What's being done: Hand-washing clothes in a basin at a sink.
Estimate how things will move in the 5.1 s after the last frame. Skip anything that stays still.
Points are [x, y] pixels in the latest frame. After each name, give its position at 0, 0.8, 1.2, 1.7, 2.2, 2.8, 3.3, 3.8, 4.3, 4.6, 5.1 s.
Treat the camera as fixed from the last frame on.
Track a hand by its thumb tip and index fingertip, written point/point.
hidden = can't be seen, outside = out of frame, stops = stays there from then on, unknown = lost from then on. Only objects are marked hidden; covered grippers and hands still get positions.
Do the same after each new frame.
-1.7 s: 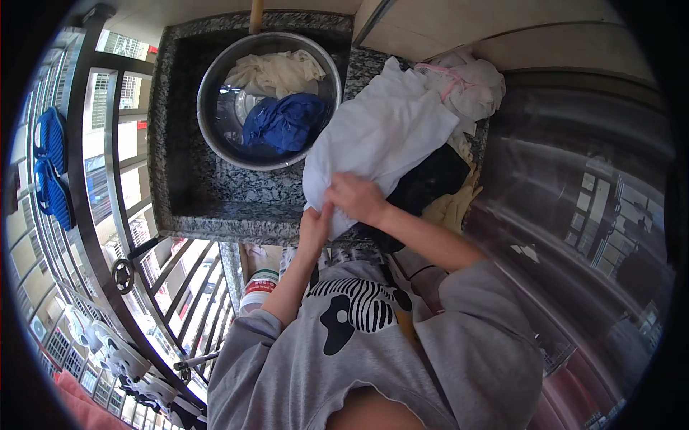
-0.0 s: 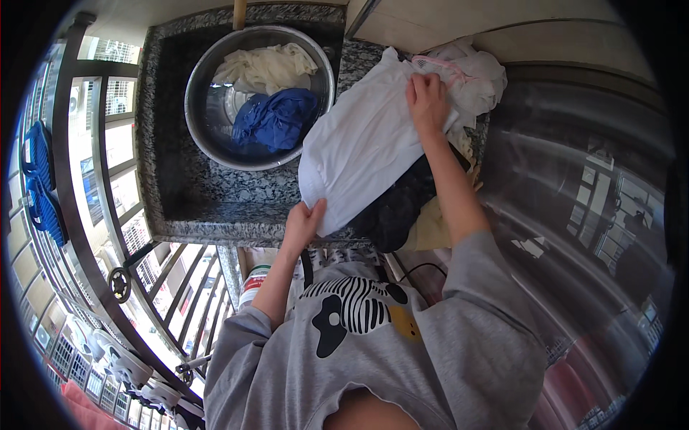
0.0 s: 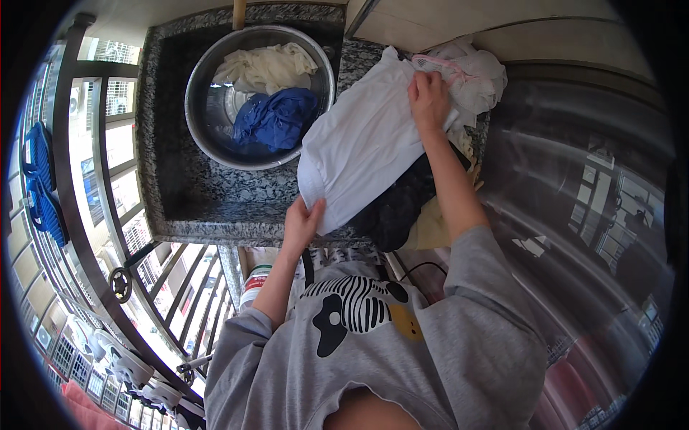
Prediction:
white garment: [364, 140] [369, 141] [373, 135] [500, 125] [371, 121] [360, 131] [362, 128] [365, 135] [363, 135] [366, 136] [367, 124]
small pale yellow soap bar: hidden hidden [430, 86] hidden hidden [402, 97] [426, 97] hidden hidden hidden hidden
left hand: [320, 199]/[316, 200] [340, 205]/[337, 194] [336, 212]/[334, 190] [494, 298]/[514, 275] [341, 209]/[336, 204] [340, 212]/[330, 206] [343, 170]/[343, 159] [344, 213]/[338, 214] [344, 212]/[330, 222] stops
right hand: [405, 83]/[413, 76] [363, 88]/[366, 90] [432, 61]/[435, 63] [390, 71]/[391, 50] [342, 176]/[345, 173] [382, 97]/[390, 94] [408, 106]/[415, 102] [367, 95]/[374, 92] [367, 88]/[373, 89] [372, 80]/[376, 80] [354, 119]/[358, 119]

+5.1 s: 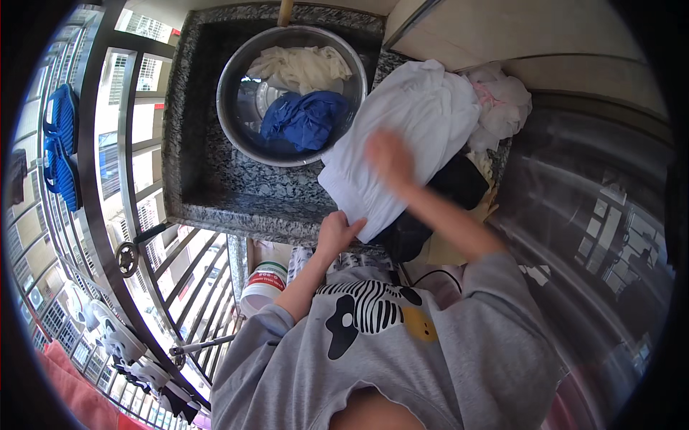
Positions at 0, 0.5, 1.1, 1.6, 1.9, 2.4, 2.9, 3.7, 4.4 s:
white garment: [396, 134] [399, 136] [409, 145] [414, 143] [402, 148] [405, 145] [418, 138] [403, 136] [406, 136]
cream garment: [299, 68] [299, 68] [299, 68] [299, 68] [299, 68] [299, 68] [299, 68] [299, 68] [319, 74]
left hand: [364, 220]/[346, 228] [362, 224]/[346, 232] [401, 218]/[415, 185] [384, 165]/[396, 163] [367, 181]/[366, 168] [372, 176]/[365, 160] [396, 169]/[395, 123] [385, 163]/[371, 140] [294, 100]/[289, 99]
right hand: [384, 129]/[388, 128] [383, 159]/[389, 159] [447, 132]/[450, 122] [393, 233]/[391, 224] [387, 154]/[389, 148] [403, 120]/[408, 113] [460, 115]/[460, 118] [383, 117]/[389, 118] [437, 111]/[440, 128]

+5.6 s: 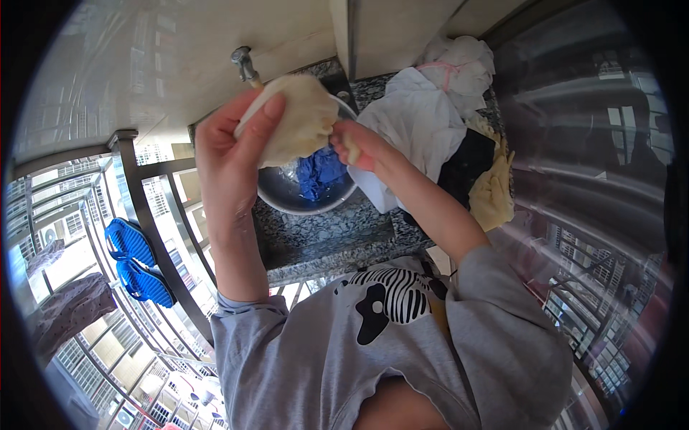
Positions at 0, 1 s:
cream garment: [291, 118] [408, 132]
left hand: [276, 103]/[284, 91] [414, 203]/[404, 207]
right hand: [336, 123]/[326, 130] [398, 132]/[401, 128]

